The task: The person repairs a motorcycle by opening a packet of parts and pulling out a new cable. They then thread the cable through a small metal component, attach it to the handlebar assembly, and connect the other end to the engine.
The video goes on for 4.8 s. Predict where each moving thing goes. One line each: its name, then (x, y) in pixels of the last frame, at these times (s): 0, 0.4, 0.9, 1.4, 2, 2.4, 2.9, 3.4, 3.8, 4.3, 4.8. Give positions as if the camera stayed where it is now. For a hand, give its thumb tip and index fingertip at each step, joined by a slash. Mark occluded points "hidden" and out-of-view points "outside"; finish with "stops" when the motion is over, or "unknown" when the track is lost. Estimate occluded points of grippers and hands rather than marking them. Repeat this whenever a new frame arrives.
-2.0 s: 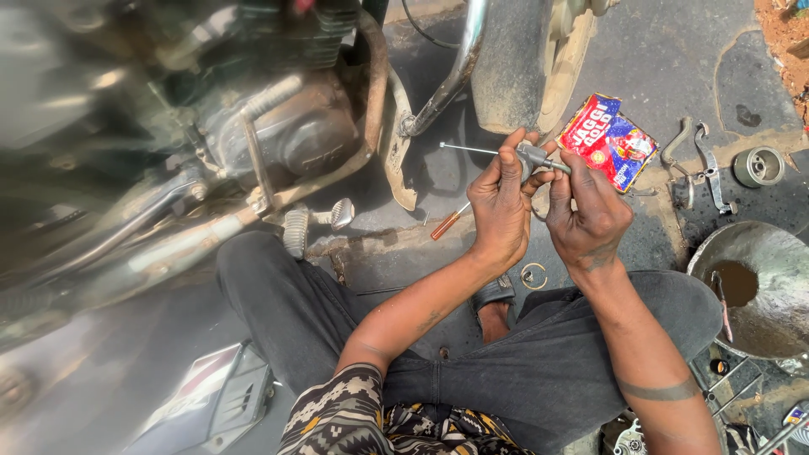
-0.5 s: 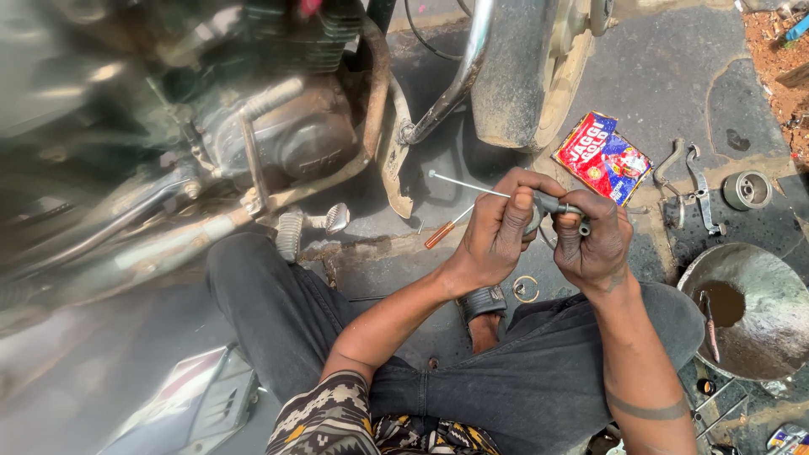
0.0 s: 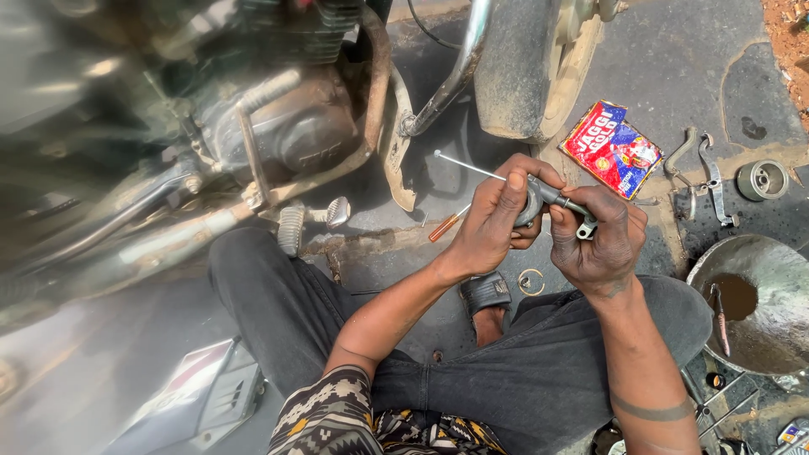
black control cable: (487, 173) (489, 191) (481, 175) (502, 218) (514, 254) (526, 234) (500, 205) (476, 188) (470, 206) (465, 225) (482, 264)
small metal throttle housing: (533, 200) (541, 212) (519, 209) (555, 215) (550, 212) (551, 206) (539, 206) (532, 196) (528, 219) (514, 204) (486, 189)
left hand: (513, 174)/(556, 189) (524, 201)/(559, 195) (514, 172)/(544, 191) (552, 205)/(558, 208) (566, 222)/(551, 196) (566, 214)/(551, 193) (545, 204)/(535, 194) (523, 186)/(535, 188) (526, 192)/(518, 212) (500, 193)/(494, 196) (488, 179)/(476, 176)
right hand: (548, 207)/(574, 194) (557, 223)/(580, 208) (556, 205)/(567, 197) (563, 224)/(579, 210) (573, 231)/(561, 230) (565, 219)/(559, 218) (541, 214)/(541, 202) (531, 206)/(549, 187) (543, 223)/(554, 204) (525, 210)/(522, 209) (507, 192)/(500, 219)

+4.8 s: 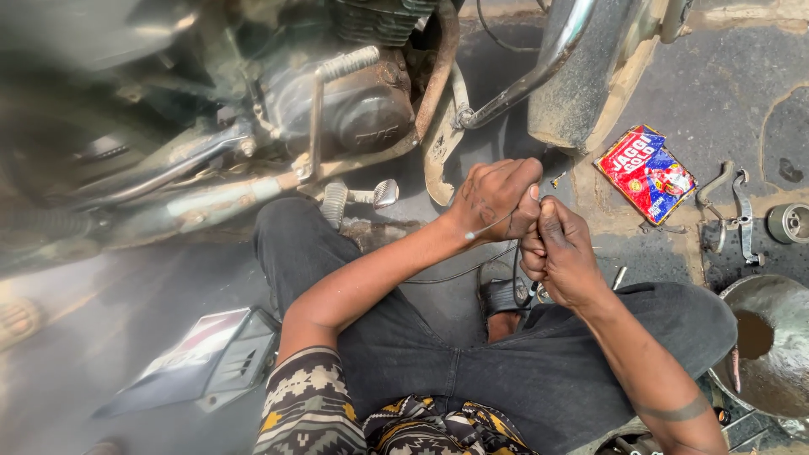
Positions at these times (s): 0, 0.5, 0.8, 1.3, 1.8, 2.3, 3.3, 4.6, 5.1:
black control cable: (516, 272) (534, 273) (512, 264) (515, 260) (504, 257) (507, 243) (507, 166) (690, 188) (520, 60)
small metal throttle housing: (533, 198) (508, 180) (527, 214) (519, 205) (525, 207) (530, 186) (532, 211) hidden hidden
left hand: (535, 189)/(523, 185) (509, 165)/(499, 169) (524, 194)/(515, 193) (522, 180)/(511, 183) (522, 187)/(515, 188) (549, 180)/(545, 170) (532, 176)/(528, 192) (591, 244)/(597, 233) (510, 153)/(518, 153)
right hand: (549, 205)/(538, 231) (541, 210)/(535, 196) (536, 210)/(542, 189) (528, 214)/(533, 199) (530, 213)/(525, 207) (544, 214)/(536, 206) (529, 222)/(532, 212) unknown

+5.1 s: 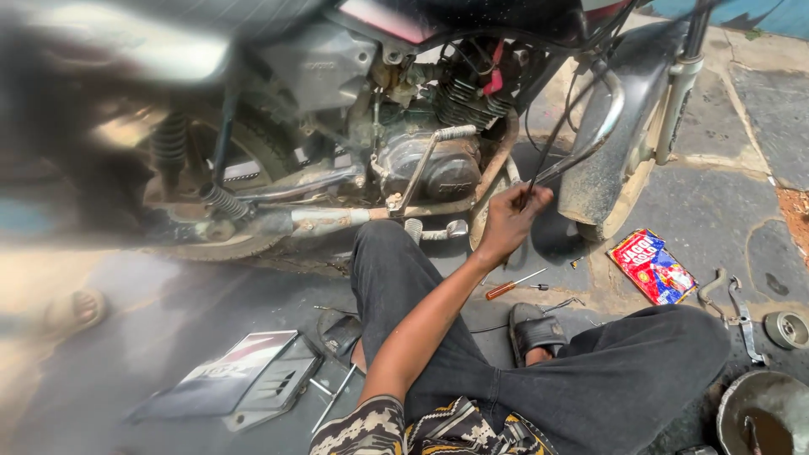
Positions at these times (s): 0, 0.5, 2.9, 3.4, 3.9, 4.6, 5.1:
black control cable: (556, 133) (647, 101) outside outside outside (633, 16) (610, 61)
small metal throttle housing: hidden hidden hidden hidden hidden (684, 60) (677, 145)
left hand: (545, 195)/(548, 200) (617, 149)/(619, 123) outside outside (689, 22)/(675, 27) (568, 140)/(558, 148) (592, 140)/(577, 152)

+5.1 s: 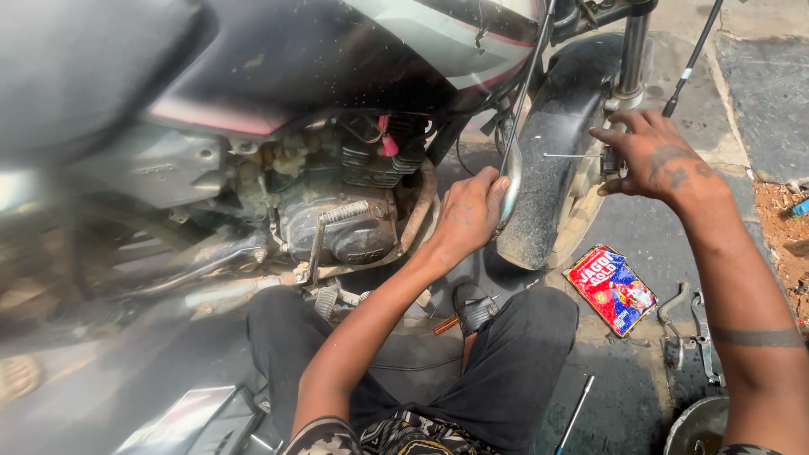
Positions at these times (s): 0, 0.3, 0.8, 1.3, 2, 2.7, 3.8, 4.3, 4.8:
black control cable: (528, 82) (558, 75) (633, 3) outside outside outside outside outside outside
small metal throttle housing: (611, 162) (711, 67) (631, 157) (656, 157) (644, 168) hidden hidden hidden (630, 152)
left hand: (505, 178)/(496, 188) (538, 181)/(529, 181) (529, 152)/(522, 153) (439, 124)/(443, 119) (477, 147)/(485, 144) (456, 157)/(464, 152) (458, 145)/(453, 135) (453, 137)/(446, 122) (457, 137)/(452, 126)
right hand: (605, 197)/(588, 131) (575, 95)/(553, 73) (609, 54)/(619, 46) (601, 25)/(598, 25) (543, 75)/(532, 78) outside outside outside outside

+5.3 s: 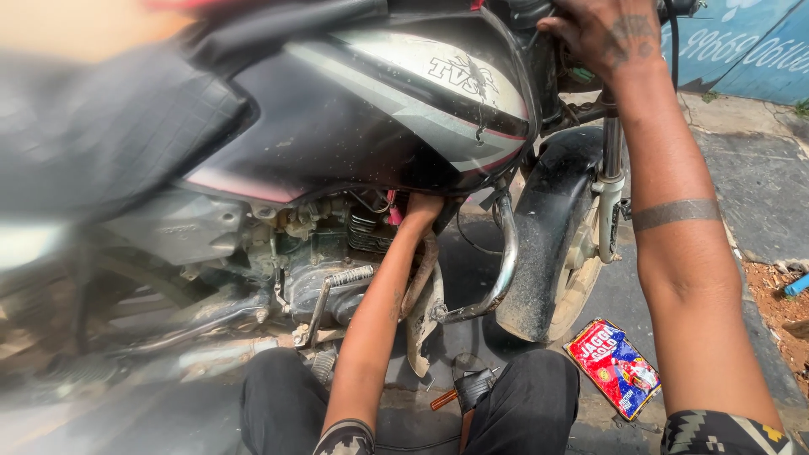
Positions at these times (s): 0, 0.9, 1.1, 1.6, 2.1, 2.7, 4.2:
black control cable: (674, 44) (550, 23) (546, 23) (553, 37) (686, 56) (370, 199) (384, 205)
left hand: (450, 185)/(453, 184) (453, 187)/(457, 193) (448, 183)/(456, 188) (444, 187)/(451, 189) (425, 197)/(423, 196) (334, 230)/(330, 227) (352, 223)/(345, 213)
right hand: (545, 30)/(562, 6) (558, 38)/(575, 12) (556, 31)/(577, 8) (552, 48)/(578, 27) (561, 9)/(567, 10) (531, 64)/(544, 52) (455, 276)/(466, 269)

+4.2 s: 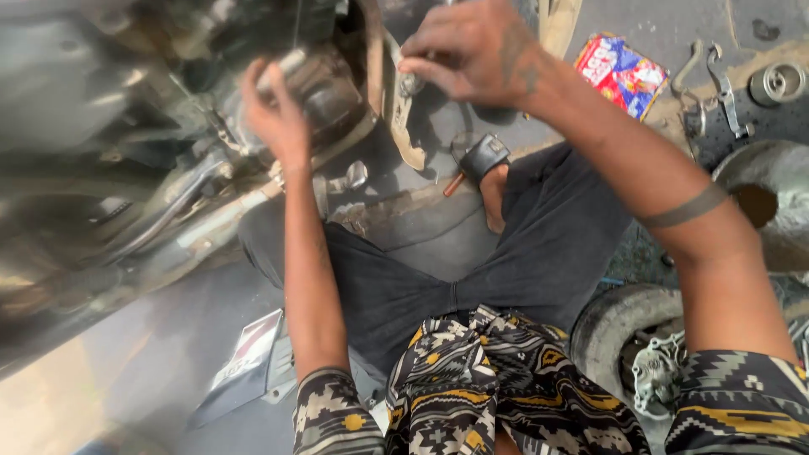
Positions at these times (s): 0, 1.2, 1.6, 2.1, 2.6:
black control cable: (298, 25) outside outside outside outside
left hand: (270, 68)/(258, 60) (507, 43)/(500, 28) outside outside unknown
right hand: (405, 72)/(417, 57) outside outside outside unknown

